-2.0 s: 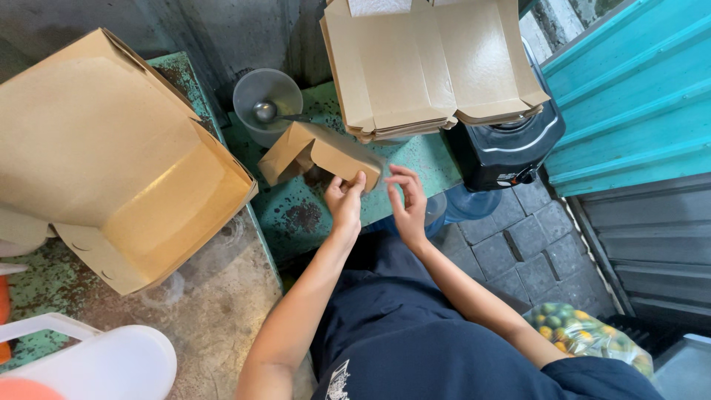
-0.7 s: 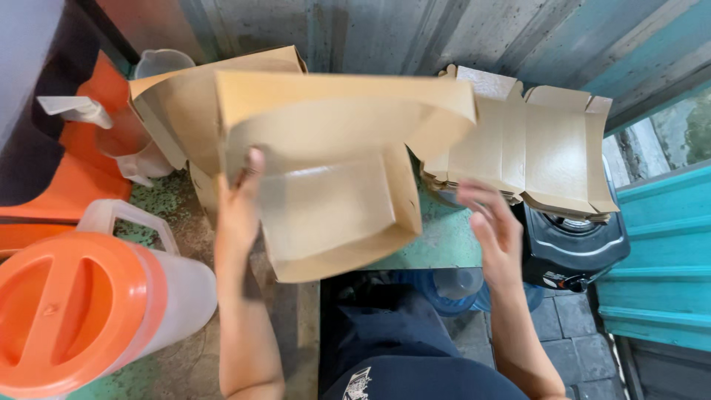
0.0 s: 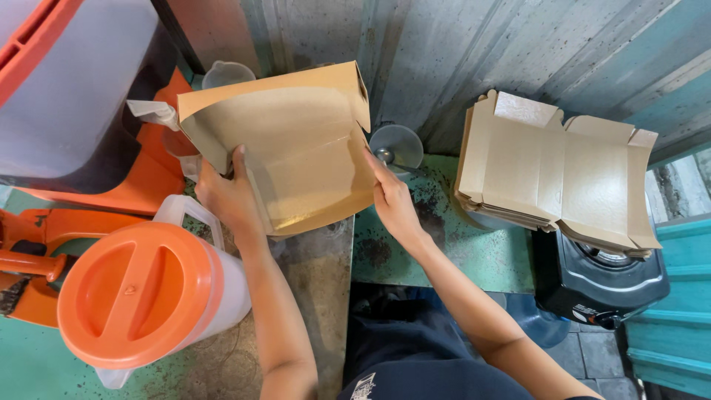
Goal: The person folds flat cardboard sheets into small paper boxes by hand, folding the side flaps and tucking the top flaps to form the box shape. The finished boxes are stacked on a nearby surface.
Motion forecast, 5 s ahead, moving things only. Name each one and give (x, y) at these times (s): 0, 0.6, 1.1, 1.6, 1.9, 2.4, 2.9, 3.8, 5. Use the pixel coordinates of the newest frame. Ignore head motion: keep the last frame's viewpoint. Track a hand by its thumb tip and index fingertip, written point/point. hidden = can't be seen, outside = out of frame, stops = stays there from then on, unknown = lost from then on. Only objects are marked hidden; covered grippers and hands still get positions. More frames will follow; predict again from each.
brown cardboard food box: (287, 150) (301, 159) (288, 178) (286, 175) (280, 167) stops
brown cardboard food box: (558, 169) (558, 169) (558, 169) (558, 169) (558, 169) (558, 169) (566, 168) (520, 177) (539, 227)
left hand: (241, 150)/(221, 147) (284, 155)/(211, 160) (333, 198)/(313, 172) (337, 195)/(318, 178) (340, 183)/(329, 169) (454, 204)/(449, 187) (445, 195)/(445, 182) (423, 203)/(420, 187) (434, 193)/(432, 189)
right hand: (380, 184)/(368, 149) (379, 192)/(363, 157) (375, 195)/(358, 156) (371, 191)/(363, 164) (435, 206)/(428, 190) (497, 218)/(495, 209) (522, 199)/(514, 192) (532, 260)/(519, 257) (494, 224)/(488, 208)

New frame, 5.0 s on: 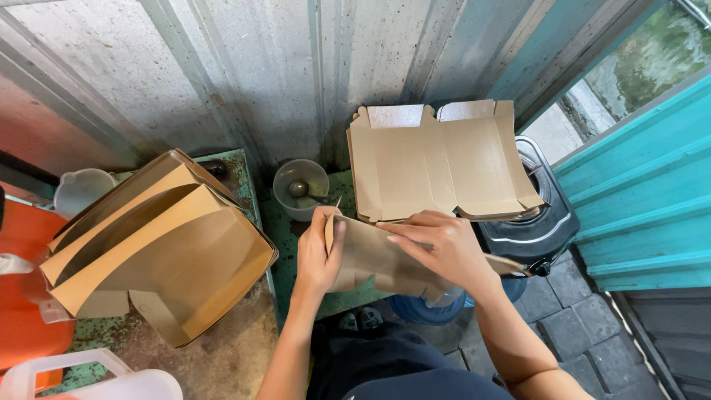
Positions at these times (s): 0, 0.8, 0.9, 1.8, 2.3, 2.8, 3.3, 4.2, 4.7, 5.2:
brown cardboard food box: (394, 258) (342, 254) (356, 279) (353, 281) (347, 280) stops
left hand: (340, 221)/(339, 217) (343, 240)/(341, 231) (336, 235)/(340, 233) (331, 241)/(342, 240) (335, 242)/(344, 242) (344, 244)/(348, 243) (343, 246)/(348, 241) (342, 248)/(342, 247) (340, 249)/(335, 254) (330, 243)/(325, 240)
right hand: (395, 236)/(386, 223) (356, 263)/(347, 234) (350, 271)/(346, 238) (349, 232)/(346, 238) (352, 246)/(357, 243) (356, 234)/(361, 229) (356, 231)/(359, 229) (358, 230)/(357, 234) (349, 237)/(355, 241) (371, 281)/(367, 275)

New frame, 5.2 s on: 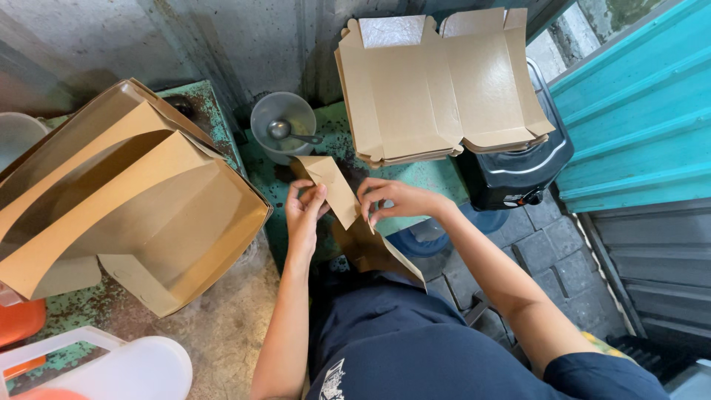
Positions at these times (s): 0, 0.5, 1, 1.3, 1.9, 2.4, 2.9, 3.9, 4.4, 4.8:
left hand: (322, 188)/(315, 185) (339, 200)/(337, 192) (348, 203)/(347, 195) (339, 200)/(332, 191) (344, 198)/(337, 192) (352, 205)/(345, 196) (354, 207)/(349, 199) (362, 205)/(364, 200) (359, 198)/(364, 197) (363, 202)/(366, 198)
right hand: (370, 224)/(365, 219) (365, 202)/(366, 197) (365, 195)/(368, 190) (362, 215)/(362, 204) (361, 191)/(365, 188) (366, 195)/(374, 194) (366, 200)/(374, 198) (376, 204)/(379, 200) (370, 202)/(372, 193) (370, 214)/(369, 180)

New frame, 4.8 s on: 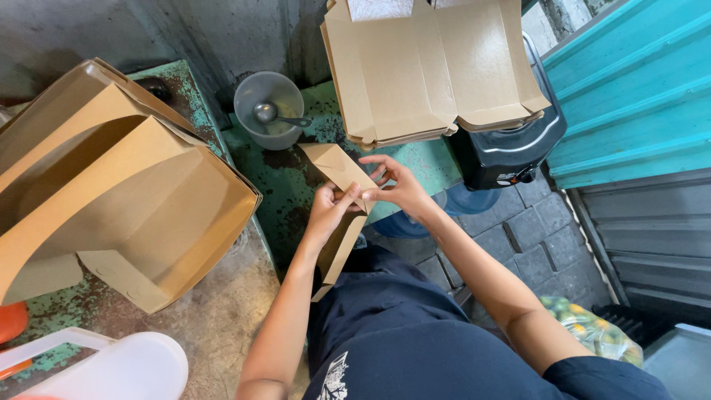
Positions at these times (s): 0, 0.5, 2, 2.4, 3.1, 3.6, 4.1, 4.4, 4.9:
brown cardboard food box: (348, 206) (348, 207) (364, 229) (362, 235) (347, 249) (346, 240) (332, 222) (316, 202) (314, 198)
left hand: (356, 186)/(358, 182) (363, 201)/(349, 186) (352, 192)/(340, 200) (349, 207)/(352, 203) (324, 261)/(331, 255) (331, 285)/(314, 281) (354, 262)/(343, 261) (352, 213)/(353, 213) (363, 212)/(358, 204)
right hand: (363, 198)/(362, 163) (371, 184)/(360, 175) (376, 206)/(375, 199) (368, 209)/(361, 197) (339, 245)/(332, 238) (353, 236)/(351, 227) (352, 205)/(314, 192) (362, 184)/(347, 168) (370, 214)/(371, 198)

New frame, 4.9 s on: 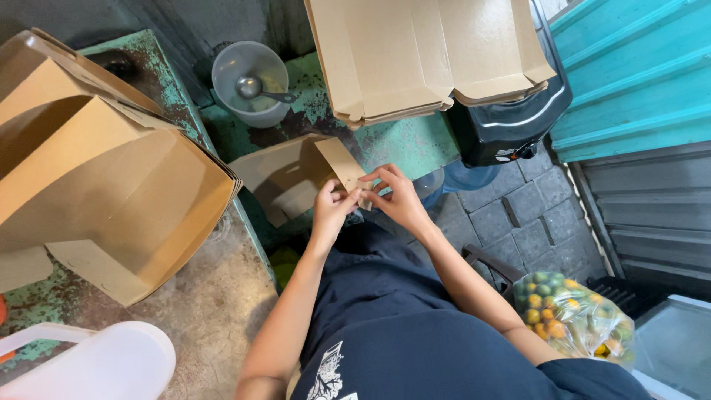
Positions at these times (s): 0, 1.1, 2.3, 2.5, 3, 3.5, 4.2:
brown cardboard food box: (306, 178) (303, 170) (310, 175) (308, 173) (313, 174) (312, 177) (324, 177)
left hand: (356, 191)/(352, 183) (360, 189)/(356, 187) (356, 187)/(362, 190) (355, 187)/(357, 190) (360, 190)/(354, 194) (337, 174)/(335, 176) (352, 186)/(352, 174)
right hand: (363, 194)/(365, 178) (373, 194)/(371, 192) (373, 188)/(380, 187) (377, 186)/(380, 188) (373, 192)/(381, 191) (360, 185)/(367, 190) (369, 176)/(372, 183)

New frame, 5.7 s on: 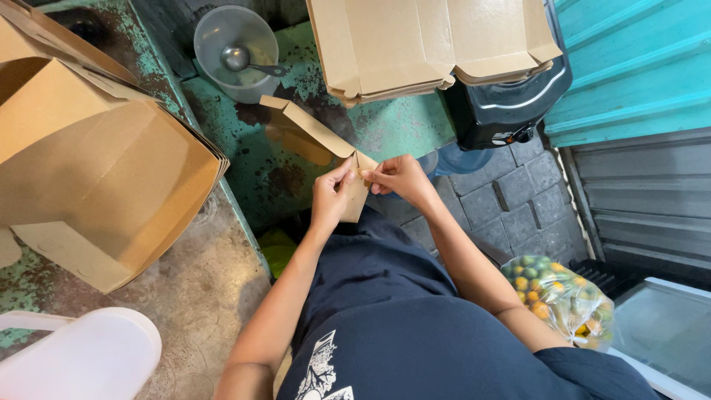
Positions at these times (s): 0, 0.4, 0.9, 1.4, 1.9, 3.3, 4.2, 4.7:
brown cardboard food box: (324, 150) (323, 148) (319, 150) (319, 158) (321, 158) (319, 170) (315, 172) (318, 178)
left hand: (353, 171)/(350, 158) (354, 169)/(353, 153) (352, 170)/(350, 155) (358, 170)/(354, 157) (358, 174)/(353, 160) (360, 169)/(362, 172) (361, 171)/(360, 165) (369, 168)/(375, 162)
right hand: (366, 171)/(372, 183) (375, 160)/(378, 160) (371, 162)/(374, 162) (375, 169)/(371, 171) (373, 170)/(373, 174) (365, 186)/(376, 156) (370, 180)/(374, 156) (387, 167)/(384, 152)

